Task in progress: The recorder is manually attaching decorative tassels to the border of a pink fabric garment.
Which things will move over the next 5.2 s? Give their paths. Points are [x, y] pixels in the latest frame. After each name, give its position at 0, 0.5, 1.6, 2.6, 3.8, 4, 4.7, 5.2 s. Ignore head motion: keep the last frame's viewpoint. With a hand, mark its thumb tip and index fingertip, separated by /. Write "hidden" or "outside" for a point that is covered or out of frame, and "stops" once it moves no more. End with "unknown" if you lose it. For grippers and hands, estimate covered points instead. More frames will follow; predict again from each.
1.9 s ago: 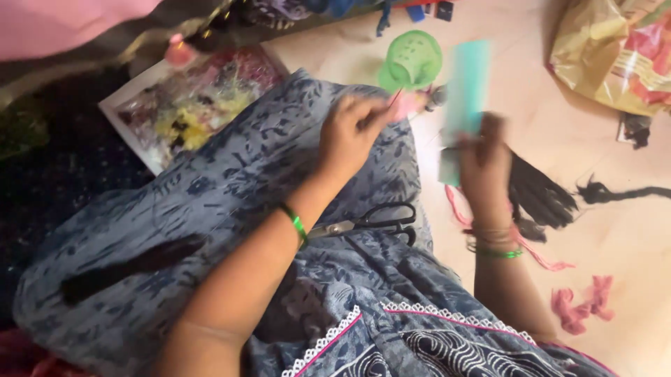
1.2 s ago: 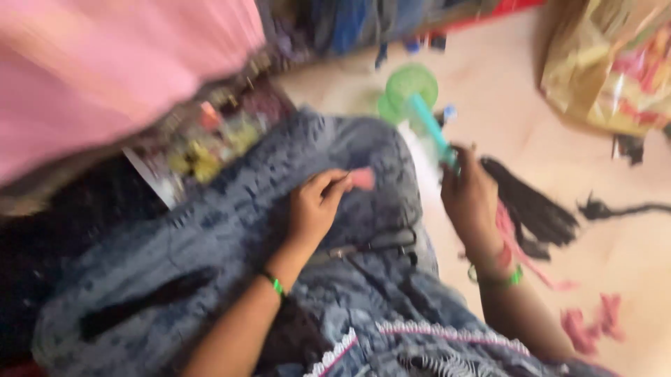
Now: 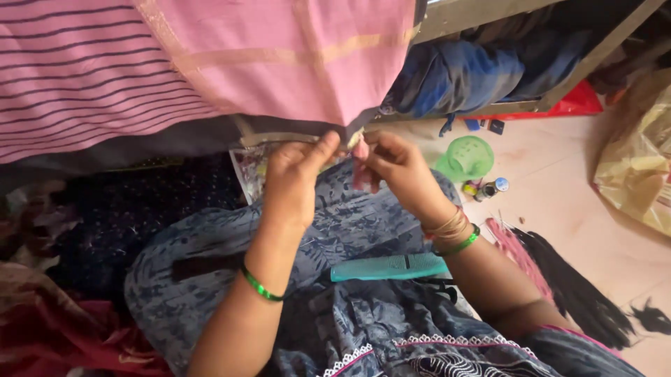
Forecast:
pink thread tassel: [362, 174] [378, 178] [372, 173] [351, 159] [338, 164] [342, 170] [345, 150] hidden
pink saree with dark border: [252, 68] [259, 84] [250, 83] [248, 81] [245, 72] [245, 65] [254, 75] [271, 71]
left hand: [332, 137]/[343, 143] [360, 165]/[365, 155] [359, 169]/[367, 163] [344, 142]/[360, 149] [340, 153]/[350, 155] [343, 157]/[352, 165] [345, 142]/[360, 147] [338, 149]/[333, 134]
right hand: [363, 151]/[355, 150] [378, 160]/[375, 159] [386, 151]/[402, 137] [406, 100]/[416, 100] [526, 166]/[552, 140] [405, 138]/[407, 96] [442, 168]/[460, 139] [368, 138]/[361, 141]

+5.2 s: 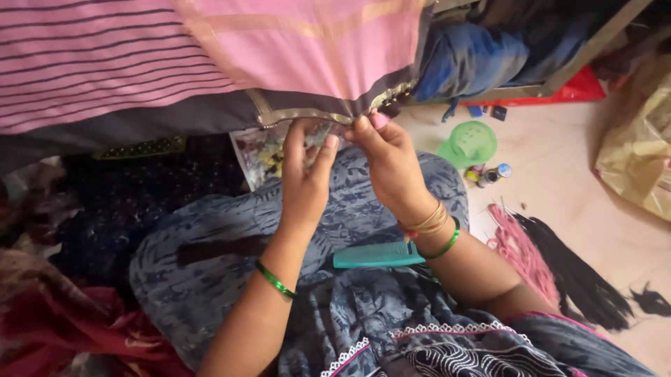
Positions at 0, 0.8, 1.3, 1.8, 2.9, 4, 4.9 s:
teal comb: [386, 254] [386, 254] [388, 251] [398, 116] [391, 131] [393, 129] [349, 243]
pink thread tassel: hidden hidden [330, 139] [337, 143] [334, 131] [345, 129] [339, 147]
pink saree with dark border: [257, 52] [300, 93] [323, 101] [263, 58] [258, 42] [256, 52] [238, 57]
left hand: [330, 135]/[324, 120] [348, 125]/[336, 118] [335, 117]/[343, 118] [335, 117]/[343, 126] [331, 125]/[338, 129] [337, 128]/[347, 128] [335, 152]/[348, 156]
right hand: [359, 124]/[353, 127] [357, 138]/[344, 132] [388, 268]/[375, 256] [390, 126]/[363, 113] [386, 142]/[357, 133] [378, 141]/[345, 132] [361, 115]/[347, 132]

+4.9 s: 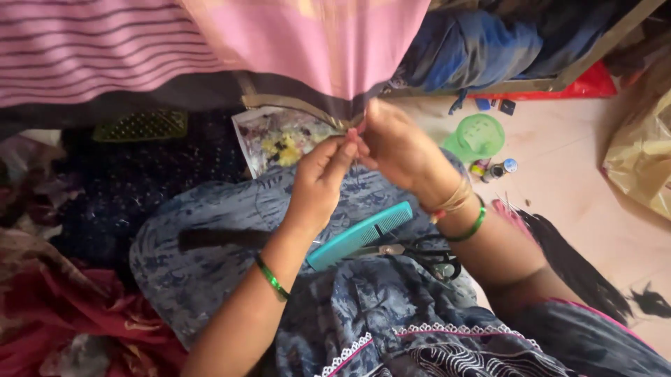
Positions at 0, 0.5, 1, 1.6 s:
pink saree with dark border: [252, 42] [261, 43] [261, 30] [211, 8]
left hand: [348, 145]/[362, 149] [362, 125]/[360, 138] [359, 141]/[342, 124] [343, 142]/[351, 152]
right hand: [378, 107]/[362, 124] [352, 141]/[362, 133] [366, 123]/[353, 131] [349, 141]/[337, 159]

